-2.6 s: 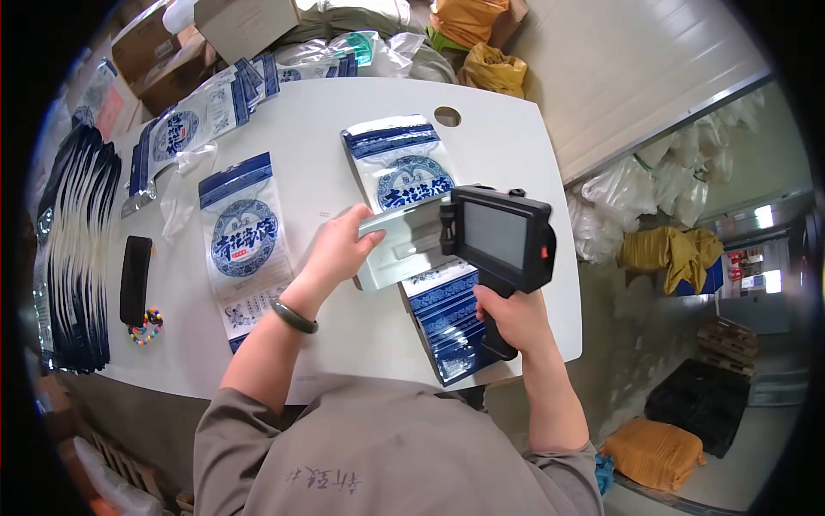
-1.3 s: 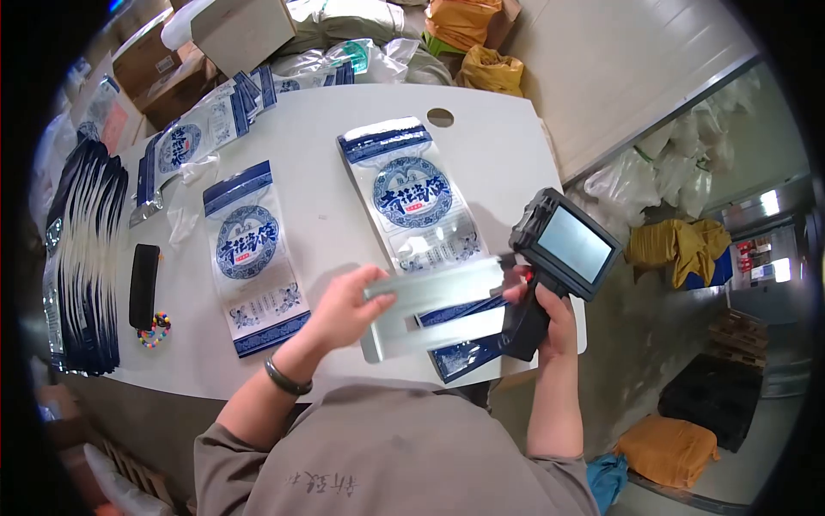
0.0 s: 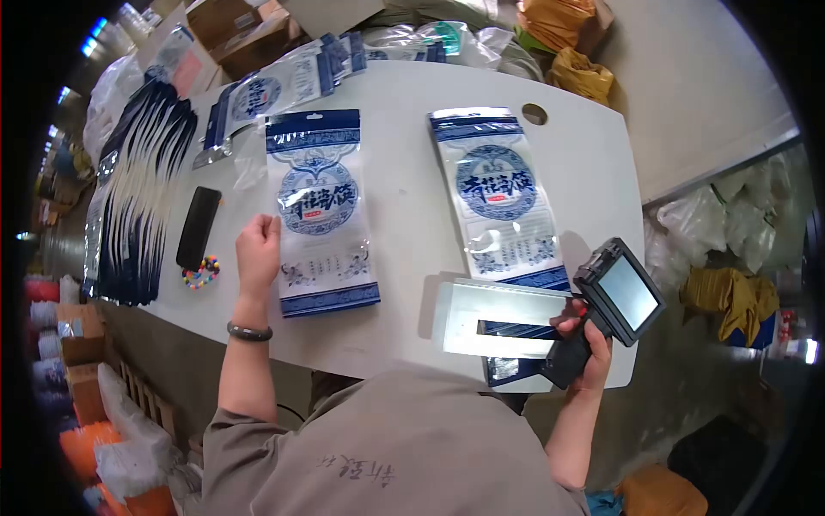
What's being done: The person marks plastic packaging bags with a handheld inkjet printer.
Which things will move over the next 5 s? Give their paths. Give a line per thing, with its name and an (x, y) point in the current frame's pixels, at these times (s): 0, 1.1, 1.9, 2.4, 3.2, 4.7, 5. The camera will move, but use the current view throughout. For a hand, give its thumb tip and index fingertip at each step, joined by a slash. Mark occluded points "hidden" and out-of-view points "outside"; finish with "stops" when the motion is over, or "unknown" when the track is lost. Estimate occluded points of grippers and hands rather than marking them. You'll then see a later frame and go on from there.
black handheld inkjet printer: (608, 306) (613, 312) (574, 268) (507, 246) (624, 277) (612, 310) (610, 309)
slotted metal guide plate: (503, 320) (504, 231) (486, 230) (457, 238) (500, 276) (508, 330) (503, 323)
blue and white packaging bag: (499, 203) (499, 203) (499, 203) (499, 203) (499, 203) (336, 191) (302, 216)
left hand: (278, 218)/(274, 226) (455, 211)/(442, 214) (450, 212)/(437, 210) (447, 213)/(436, 212) (451, 253)/(441, 249) (294, 192)/(295, 208) (260, 223)/(256, 224)
right hand: (589, 324)/(578, 302) (586, 330)/(581, 304) (543, 307)/(545, 292) (500, 293)/(511, 289) (601, 297)/(591, 274) (591, 324)/(584, 306) (575, 326)/(562, 320)

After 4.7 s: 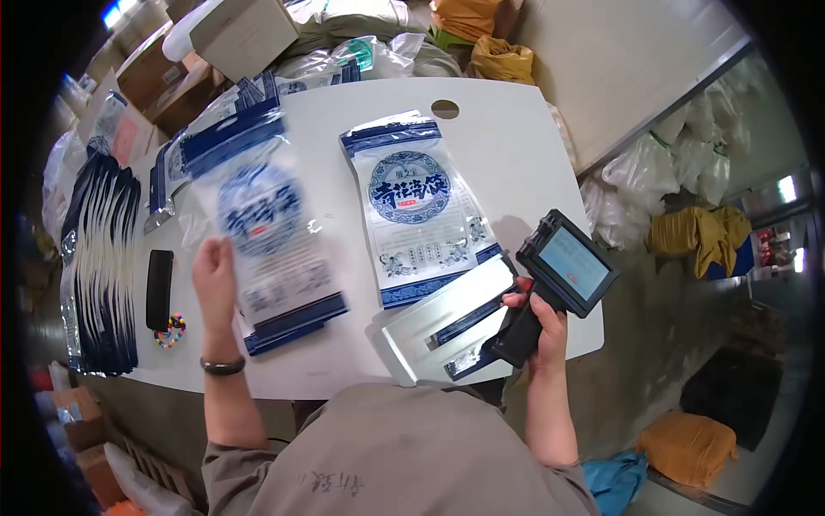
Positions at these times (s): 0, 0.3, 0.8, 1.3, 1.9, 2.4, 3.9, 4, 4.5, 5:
black handheld inkjet printer: (554, 279) (554, 278) (573, 284) (573, 275) (566, 274) (473, 241) (552, 277) (552, 275) (549, 275) (545, 277)
slotted metal guide plate: (454, 322) (446, 317) (457, 309) (440, 284) (431, 226) (407, 234) (441, 320) (443, 321) (447, 329) (450, 327)
blue and white packaging bag: (267, 230) (248, 258) (255, 255) (255, 255) (255, 255) (255, 255) (255, 255) (255, 255) (255, 255) hidden
blue and white packaging bag: (412, 210) (412, 210) (412, 210) (412, 210) (412, 210) (412, 210) (420, 202) (421, 204) (391, 200) (252, 256)
left hand: (230, 238)/(234, 253) (212, 273)/(208, 275) (396, 273)/(386, 272) (391, 291)/(386, 274) (383, 235)/(375, 226) (381, 235)/(372, 225) (384, 211)/(373, 233) (388, 210)/(374, 229) (339, 209)/(339, 208) (220, 272)/(208, 271)
right hand: (535, 297)/(526, 281) (520, 303)/(506, 300) (548, 301)/(534, 288) (553, 285)/(538, 268) (536, 294)/(530, 276) (465, 283)/(468, 277) (531, 300)/(521, 282) (530, 300)/(519, 282) (532, 297)/(519, 283) (536, 296)/(517, 283)

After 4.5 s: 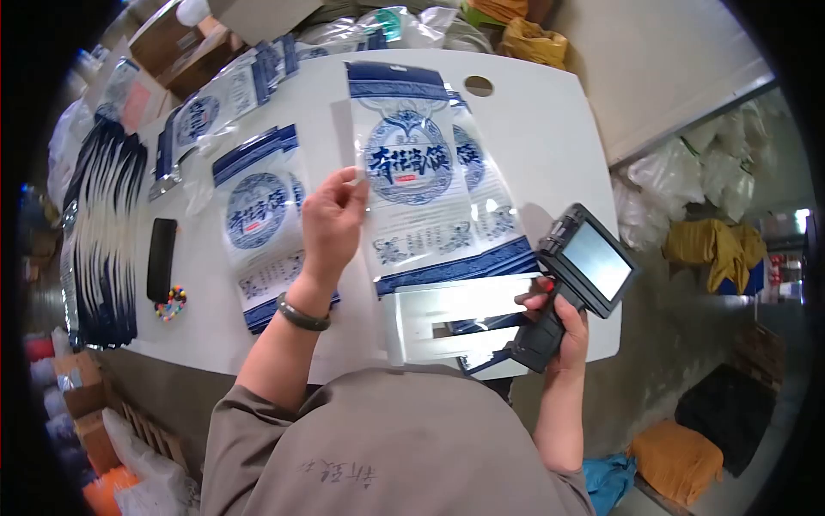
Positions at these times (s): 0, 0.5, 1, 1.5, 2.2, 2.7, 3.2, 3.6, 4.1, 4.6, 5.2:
black handheld inkjet printer: (577, 277) (573, 279) (579, 286) (573, 280) (573, 278) (562, 254) (464, 217) (509, 201) (598, 265) (575, 292) (574, 286)
slotted metal guide plate: (464, 322) (467, 321) (464, 329) (418, 236) (441, 206) (438, 207) (404, 217) (424, 212) (444, 269) (455, 319) (458, 321)
blue and white packaging bag: (415, 178) (260, 228) stops
blue and white packaging bag: (482, 187) (482, 187) (482, 187) (482, 187) (482, 187) (482, 187) (482, 187) (482, 187) (482, 187) (448, 183) (441, 182)
left hand: (358, 184)/(357, 183) (224, 245)/(212, 243) (415, 311)/(405, 293) (371, 243)/(366, 240) (391, 205)/(382, 199) (390, 206)/(377, 199) (388, 204)/(376, 195) (388, 204)/(375, 194) (385, 261)/(380, 250) (408, 190)/(389, 212) (407, 187)/(386, 206)
right hand: (557, 299)/(544, 281) (562, 298)/(543, 281) (576, 305)/(553, 282) (568, 299)/(546, 278) (555, 302)/(540, 282) (526, 290)/(523, 272) (459, 271)/(465, 262) (501, 243)/(510, 252) (560, 290)/(557, 264) (535, 322)/(545, 289) (536, 320)/(538, 288)

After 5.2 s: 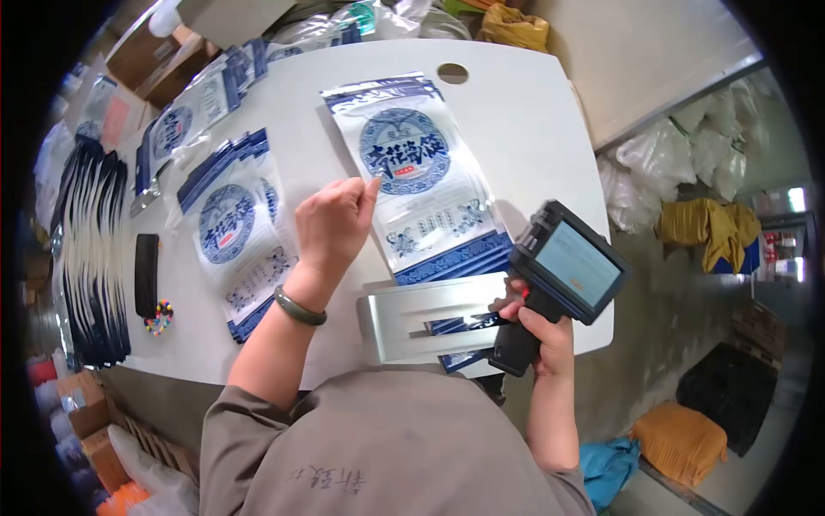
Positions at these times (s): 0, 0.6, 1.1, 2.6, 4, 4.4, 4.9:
black handheld inkjet printer: (559, 277) (550, 278) (570, 283) (561, 278) (460, 205) (570, 194) (573, 274)
slotted metal guide plate: (438, 320) (435, 322) (443, 331) (417, 207) (392, 222) (409, 223) (431, 298)
blue and white packaging bag: (412, 177) (240, 240) stops
left hand: (376, 185)/(356, 206) (202, 260)/(196, 265) (379, 330)/(371, 314) (356, 206)/(349, 209) (358, 203)/(349, 206) (353, 216)/(343, 219) (365, 237)/(360, 267)
right hand: (520, 315)/(522, 281) (521, 312)/(519, 283) (542, 323)/(535, 281) (520, 312)/(521, 296) (462, 249)/(468, 240) (542, 222)/(536, 206) (541, 303)/(528, 270)

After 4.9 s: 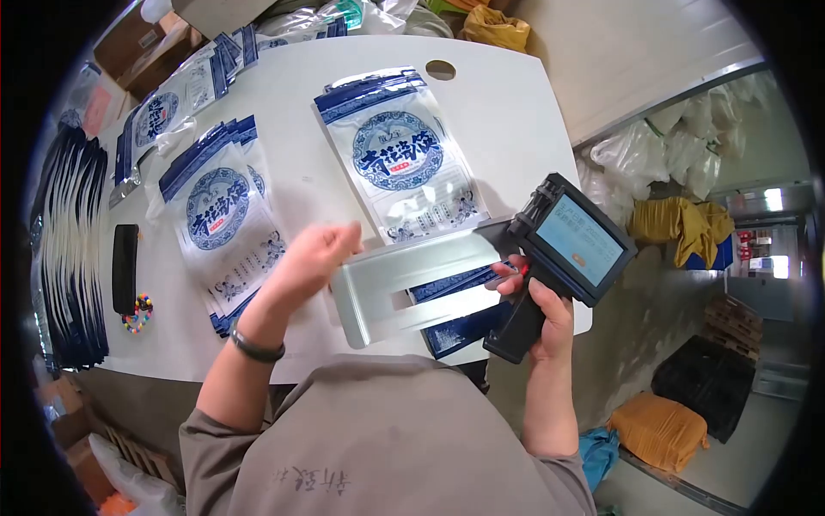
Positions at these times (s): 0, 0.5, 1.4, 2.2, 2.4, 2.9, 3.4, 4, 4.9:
black handheld inkjet printer: (562, 258) (556, 273) (559, 264) (537, 252) (512, 236) (454, 196) (483, 174) (551, 226) (556, 260)
slotted metal guide plate: (425, 284) (426, 303) (418, 293) (413, 186) (407, 185) (381, 194) (397, 190) (419, 281) (424, 311)
blue and white packaging bag: (406, 174) (404, 174) (208, 233) stops
blue and white packaging bag: hidden hidden (402, 142) (402, 142) (402, 142) (402, 142) (402, 142) (402, 142) (309, 173)
left hand: (361, 223)/(352, 254) (366, 172)/(350, 187) (344, 273)/(339, 253) (365, 181)/(353, 177) (363, 180)/(352, 176) (362, 180)/(353, 176) (363, 179)/(353, 176) (371, 261)/(362, 260) (250, 180)/(258, 197)
right hand: (534, 285)/(518, 255) (527, 300)/(515, 273) (534, 287)/(516, 258) (508, 284)/(497, 265) (485, 275)/(478, 259) (445, 247)/(444, 239) (475, 216)/(478, 219) (523, 258)/(515, 229) (528, 291)/(519, 259)

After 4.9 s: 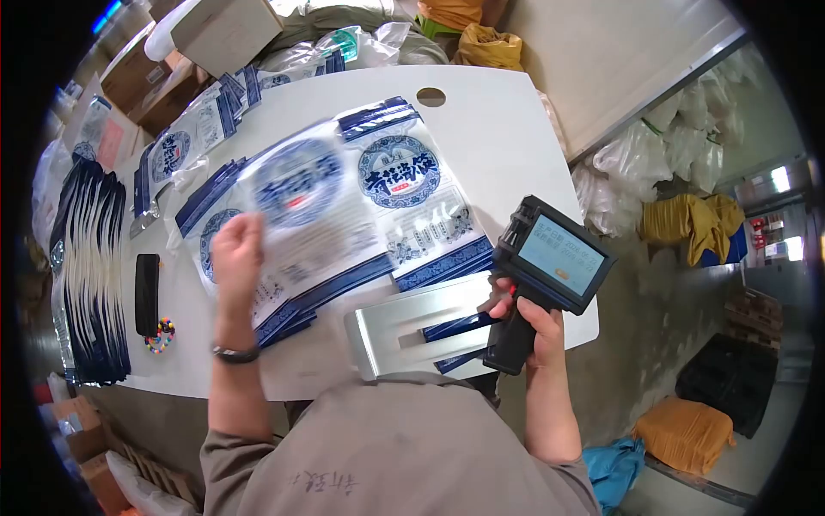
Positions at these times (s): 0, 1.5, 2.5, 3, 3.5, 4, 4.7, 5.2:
black handheld inkjet printer: (547, 271) (503, 237) (472, 200) (544, 244) (545, 284) stops
slotted metal guide plate: (423, 328) (398, 218) (391, 222) (412, 287) (436, 325) (464, 319) (435, 329) (431, 327)
blue and white packaging bag: (312, 206) (241, 253) (241, 253) (241, 253) (241, 253) (241, 253) hidden hidden
blue and white packaging bag: (407, 193) (407, 193) (407, 193) (407, 193) (408, 190) (413, 195) (231, 265) (243, 251)
left hand: (260, 215)/(268, 230) (359, 211)/(353, 206) (359, 211)/(353, 206) (364, 280)/(357, 279) (370, 201)/(351, 219) (369, 201)/(352, 221) (209, 289)/(191, 276) (224, 263)/(204, 254)
right hand: (520, 303)/(511, 273) (478, 278)/(475, 264) (474, 239)/(478, 241) (519, 275)/(504, 252) (513, 311)/(496, 307) (524, 306)/(511, 291) (531, 300)/(508, 288) (529, 300)/(510, 287)

